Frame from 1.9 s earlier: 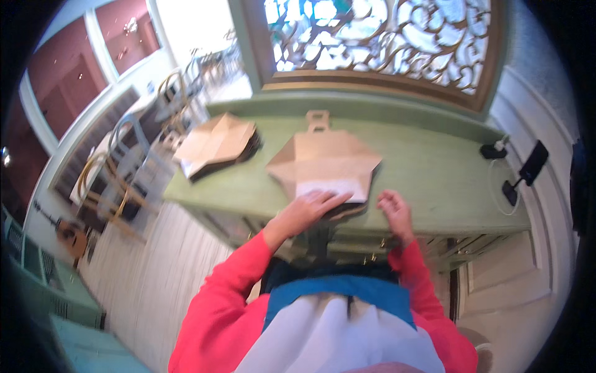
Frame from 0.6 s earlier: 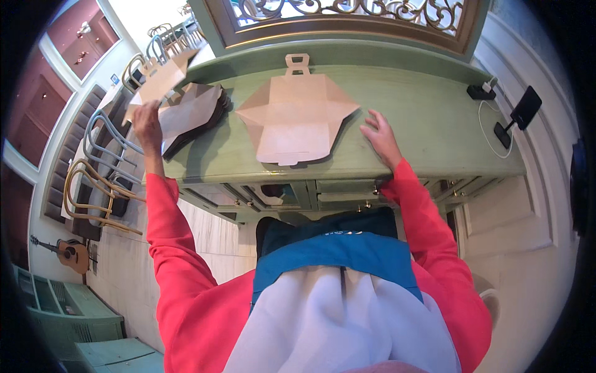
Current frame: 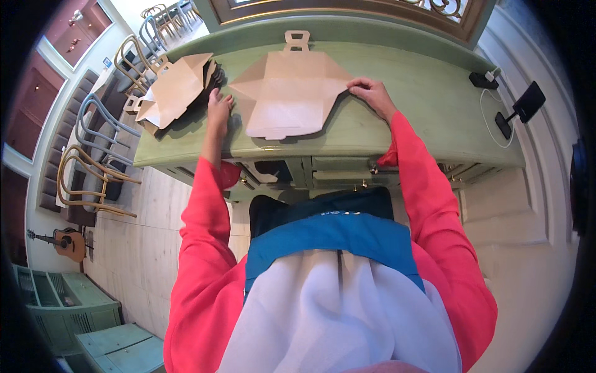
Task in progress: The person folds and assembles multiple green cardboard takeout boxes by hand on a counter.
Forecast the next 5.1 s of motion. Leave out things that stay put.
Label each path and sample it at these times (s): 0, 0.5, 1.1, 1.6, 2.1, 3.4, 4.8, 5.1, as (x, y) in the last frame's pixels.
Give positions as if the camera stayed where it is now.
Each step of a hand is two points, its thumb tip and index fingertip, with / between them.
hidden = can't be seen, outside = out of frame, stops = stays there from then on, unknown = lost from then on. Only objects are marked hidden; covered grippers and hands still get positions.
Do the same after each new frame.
green and brown cardboard takeout box: (292, 91) (313, 118) (320, 134) (315, 124) (317, 131) (321, 117) (312, 110) (311, 114)
left hand: (227, 104)/(216, 88) (259, 107)/(263, 74) (261, 127)/(278, 88) (284, 133)/(270, 100) (277, 137)/(263, 117) (291, 106)/(287, 96) (301, 115)/(278, 80) (300, 121)/(279, 85)
right hand: (351, 91)/(348, 83) (372, 120)/(375, 116) (372, 122)/(377, 107) (360, 130)/(368, 104) (358, 171)/(355, 140) (340, 131)/(366, 91) (324, 98)/(323, 89) (314, 98)/(305, 85)

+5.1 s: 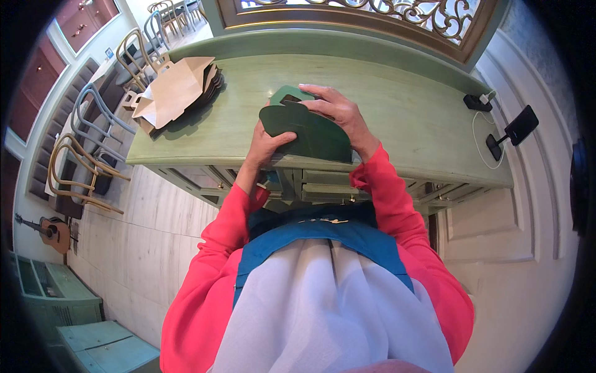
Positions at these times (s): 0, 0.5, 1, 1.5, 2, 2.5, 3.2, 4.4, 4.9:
left hand: (296, 135)/(278, 97) (302, 132)/(285, 99) (304, 131)/(286, 96) (311, 132)/(286, 96) (303, 124)/(281, 93) (295, 118)/(277, 90) (287, 105)/(296, 96) (283, 97)/(292, 94) (288, 103)/(294, 98)
right hand: (312, 113)/(304, 101) (324, 128)/(322, 113) (323, 125)/(322, 111) (320, 121)/(315, 109) (327, 123)/(318, 113) (329, 120)/(322, 106) (329, 119)/(327, 110) (315, 130)/(308, 126) (317, 132)/(314, 128)

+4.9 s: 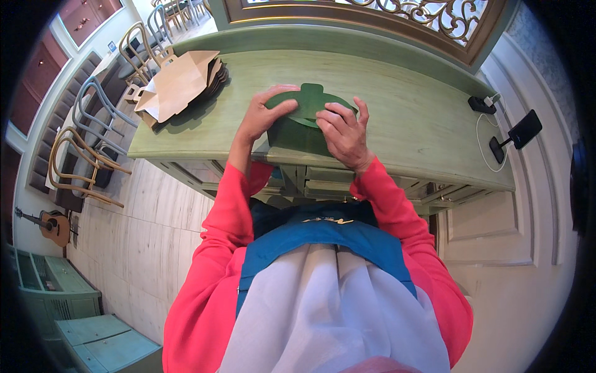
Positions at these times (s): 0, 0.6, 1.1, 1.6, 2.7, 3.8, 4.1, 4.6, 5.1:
green and brown cardboard takeout box: (307, 121) (316, 117) (320, 117) (321, 113) (326, 115) (329, 110) (323, 110) (325, 114) (324, 120)
left hand: (292, 99)/(299, 94) (298, 95)/(302, 92) (304, 129)/(305, 99) (305, 115)/(302, 97) (313, 115)/(309, 101) (311, 116)/(293, 94) (305, 110)/(287, 90) (301, 105)/(294, 92) (303, 99)/(306, 100)
right hand: (321, 129)/(318, 125) (314, 124)/(317, 120) (321, 121)/(323, 115) (325, 116)/(324, 111) (335, 110)/(336, 107) (320, 135)/(318, 130) (353, 126)/(365, 107) (353, 110)/(352, 108) (349, 110)/(352, 100)

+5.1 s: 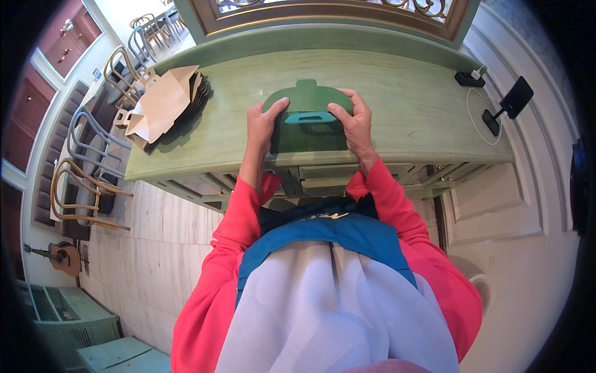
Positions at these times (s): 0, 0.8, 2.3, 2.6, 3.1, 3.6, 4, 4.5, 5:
left hand: (284, 101)/(287, 101) (301, 114)/(287, 103) (269, 89)/(280, 87) (281, 116)/(270, 101) (305, 138)/(305, 120) (305, 138)/(308, 120) (313, 138)/(309, 121) (314, 133)/(309, 119) (313, 132)/(309, 122)
right hand: (331, 104)/(333, 94) (321, 93)/(316, 81) (322, 118)/(321, 98) (323, 117)/(326, 91) (325, 113)/(328, 90) (323, 114)/(327, 90) (322, 113)/(326, 89) (321, 111)/(324, 87) (321, 109)/(323, 84)

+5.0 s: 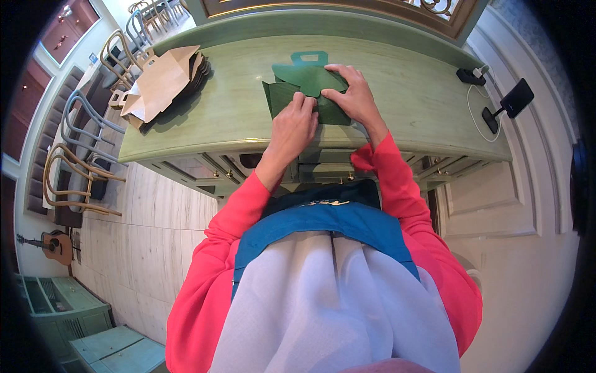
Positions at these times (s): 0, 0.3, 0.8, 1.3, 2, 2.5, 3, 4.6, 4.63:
left hand: (315, 115)/(312, 105) (318, 118)/(311, 105) (313, 115)/(309, 100) (311, 113)/(309, 102) (305, 114)/(305, 100) (279, 81)/(262, 62) (284, 83)/(285, 60) (300, 113)/(296, 96) (299, 113)/(294, 97)

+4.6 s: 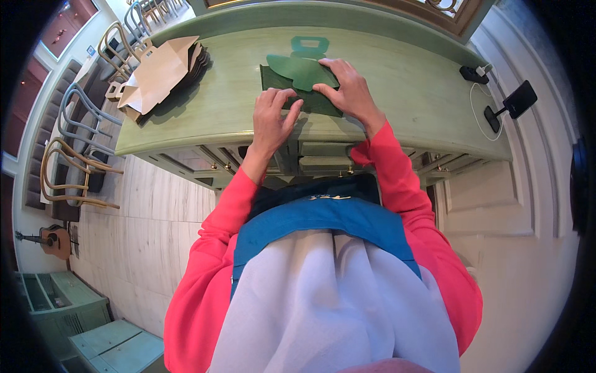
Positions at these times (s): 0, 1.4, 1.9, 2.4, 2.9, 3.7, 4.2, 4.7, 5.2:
green and brown cardboard takeout box: (303, 83) (301, 83) (302, 78) (302, 88) (303, 98) (325, 85) (323, 103) stops
left hand: (301, 105)/(296, 88) (307, 105)/(302, 91) (299, 102)/(304, 88) (277, 70)/(267, 55) (283, 83)/(276, 72) (331, 113)/(315, 87) (297, 87)/(294, 72) (301, 76)/(308, 74) (309, 74)/(312, 76)
right hand: (317, 86)/(323, 62) (318, 83)/(323, 59) (317, 83)/(321, 61) (321, 92)/(319, 71) (325, 97)/(323, 77) (331, 74)/(332, 59) (350, 87)/(340, 82) (361, 82)/(347, 80) (342, 69)/(343, 60)

